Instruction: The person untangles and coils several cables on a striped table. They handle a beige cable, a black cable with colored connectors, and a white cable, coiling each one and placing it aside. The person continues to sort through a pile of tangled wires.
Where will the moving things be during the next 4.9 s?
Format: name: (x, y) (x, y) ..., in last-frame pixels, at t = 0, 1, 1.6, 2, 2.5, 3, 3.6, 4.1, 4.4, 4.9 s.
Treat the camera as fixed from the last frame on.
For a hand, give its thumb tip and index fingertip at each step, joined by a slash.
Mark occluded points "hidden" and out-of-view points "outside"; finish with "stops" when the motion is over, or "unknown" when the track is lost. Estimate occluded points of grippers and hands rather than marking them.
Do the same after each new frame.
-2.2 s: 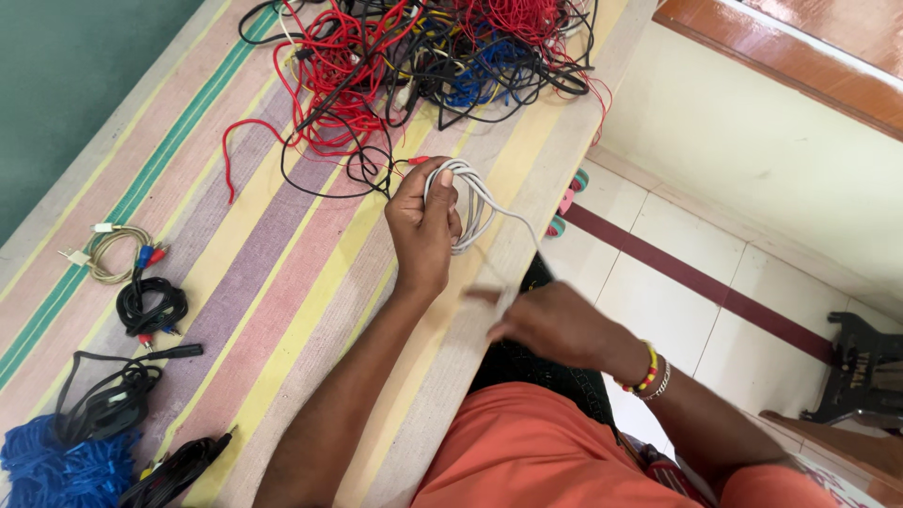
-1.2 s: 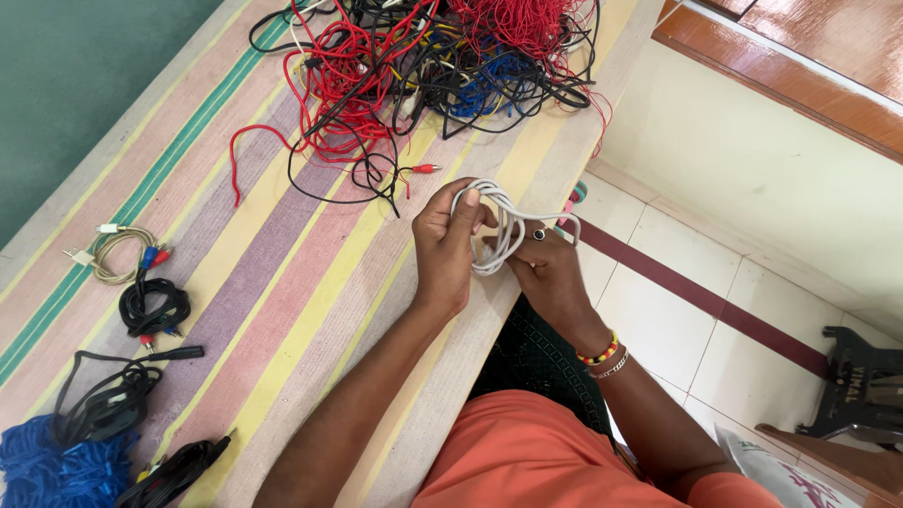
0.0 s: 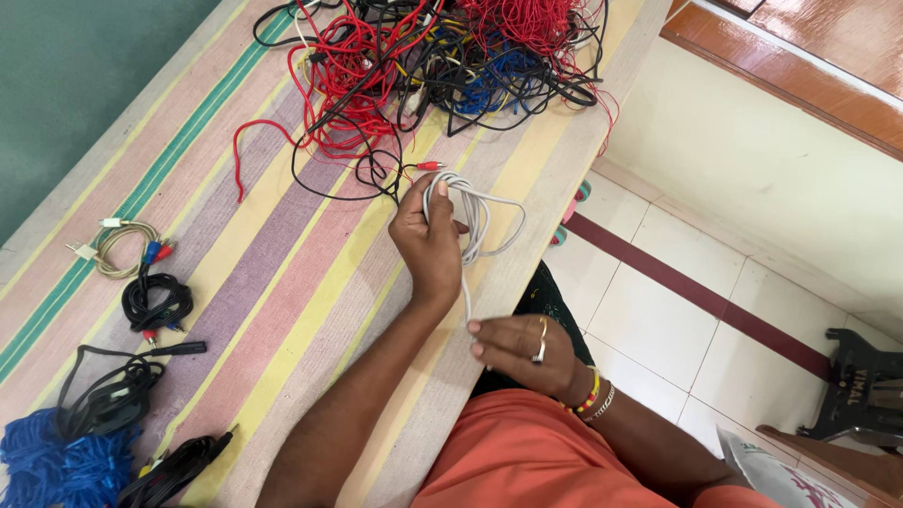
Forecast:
white cable: (463, 214) (442, 199) (448, 197) (469, 202) (490, 219) (485, 230) (477, 230) (496, 235) (499, 235) (489, 222)
left hand: (440, 185)/(444, 174) (405, 177)/(417, 172) (420, 195)/(418, 173) (437, 211)/(435, 187) (508, 227)/(473, 161) (489, 223)/(492, 193) (487, 226)/(493, 192) (505, 217)/(508, 188) (508, 216)/(512, 188) (489, 201)/(487, 174)
right hand: (480, 348)/(480, 344) (529, 324)/(536, 339) (503, 242)/(501, 201) (491, 221)/(482, 198) (508, 224)/(505, 204) (507, 239)/(512, 206) (583, 215)/(569, 208) (558, 180)/(549, 167) (538, 191)/(527, 181) (516, 209)/(511, 193)

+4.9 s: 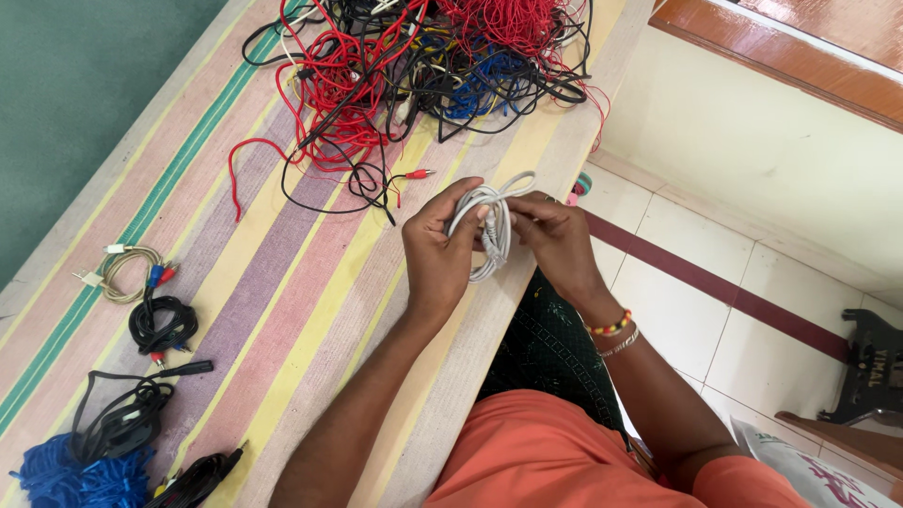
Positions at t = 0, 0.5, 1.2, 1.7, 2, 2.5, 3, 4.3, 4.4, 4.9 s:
white cable: (485, 229) (479, 218) (472, 211) (475, 214) (489, 219) (494, 216) (492, 219) (496, 204) (500, 207) (411, 193)
left hand: (484, 208)/(480, 181) (473, 210)/(470, 183) (463, 192)/(449, 174) (458, 202)/(438, 188) (481, 214)/(462, 193) (479, 205)/(464, 177) (489, 223)/(484, 195) (486, 233)/(476, 198) (485, 233)/(482, 197) (390, 212)/(371, 177)
right hand: (512, 213)/(505, 198) (481, 262)/(483, 241) (553, 249)/(551, 238) (504, 259)/(495, 229) (504, 242)/(496, 225) (510, 247)/(522, 188) (500, 245)/(502, 223) (504, 222)/(502, 214) (514, 215)/(509, 199) (514, 224)/(507, 199)

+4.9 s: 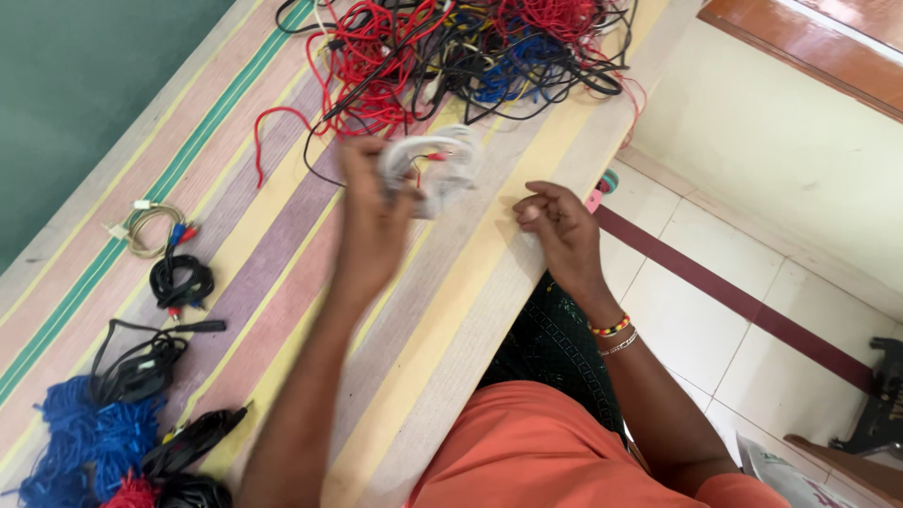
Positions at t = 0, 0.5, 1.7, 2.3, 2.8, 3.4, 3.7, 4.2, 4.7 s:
white cable: (429, 169) (205, 259) (197, 261) stops
thin black cable with red plugs: (339, 167) (339, 167) (422, 142) (418, 154) (478, 138) (518, 136) (498, 155) (459, 165) (729, 154)
left hand: (406, 188)/(390, 151) (192, 263)/(191, 224) (402, 160)/(378, 139) (415, 176)/(380, 123) (412, 171)/(392, 154) (416, 190)/(422, 183) (418, 204)/(434, 200) (334, 157)/(360, 136) (325, 169)/(339, 156)
right hand: (530, 210)/(525, 185) (503, 220)/(502, 211) (524, 80)/(517, 74) (433, 136)/(437, 112) outside (762, 2)/(740, 36) (567, 108)/(569, 113) (455, 171)/(455, 155) (756, 76)/(744, 79)

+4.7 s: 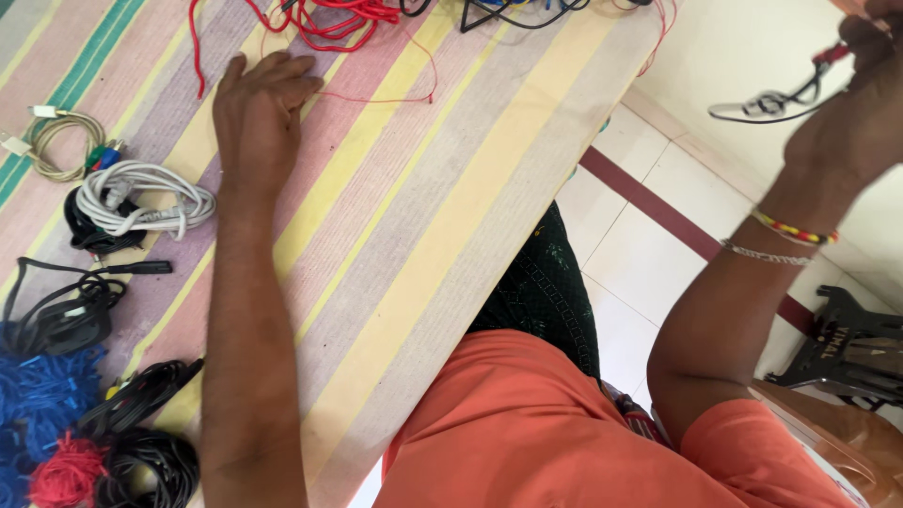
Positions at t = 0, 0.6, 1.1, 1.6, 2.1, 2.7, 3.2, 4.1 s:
thin black cable with red plugs: (779, 102) (473, 125) (463, 133) (461, 127) (445, 126) (469, 122) (458, 132) (474, 138)
left hand: (304, 94)/(322, 78) (480, 145)/(477, 112) (447, 128)/(445, 112) (457, 122)/(451, 110) (428, 96)/(437, 90) (414, 90)/(422, 106) (423, 95)/(426, 110) (426, 94)/(427, 114)
right hand: (822, 10)/(809, 13) (474, 72)/(476, 67) (524, 128)/(560, 150) (462, 131)/(479, 100) (467, 145)/(463, 133) (519, 99)/(515, 99) (486, 121)/(478, 91) (567, 80)/(543, 90)

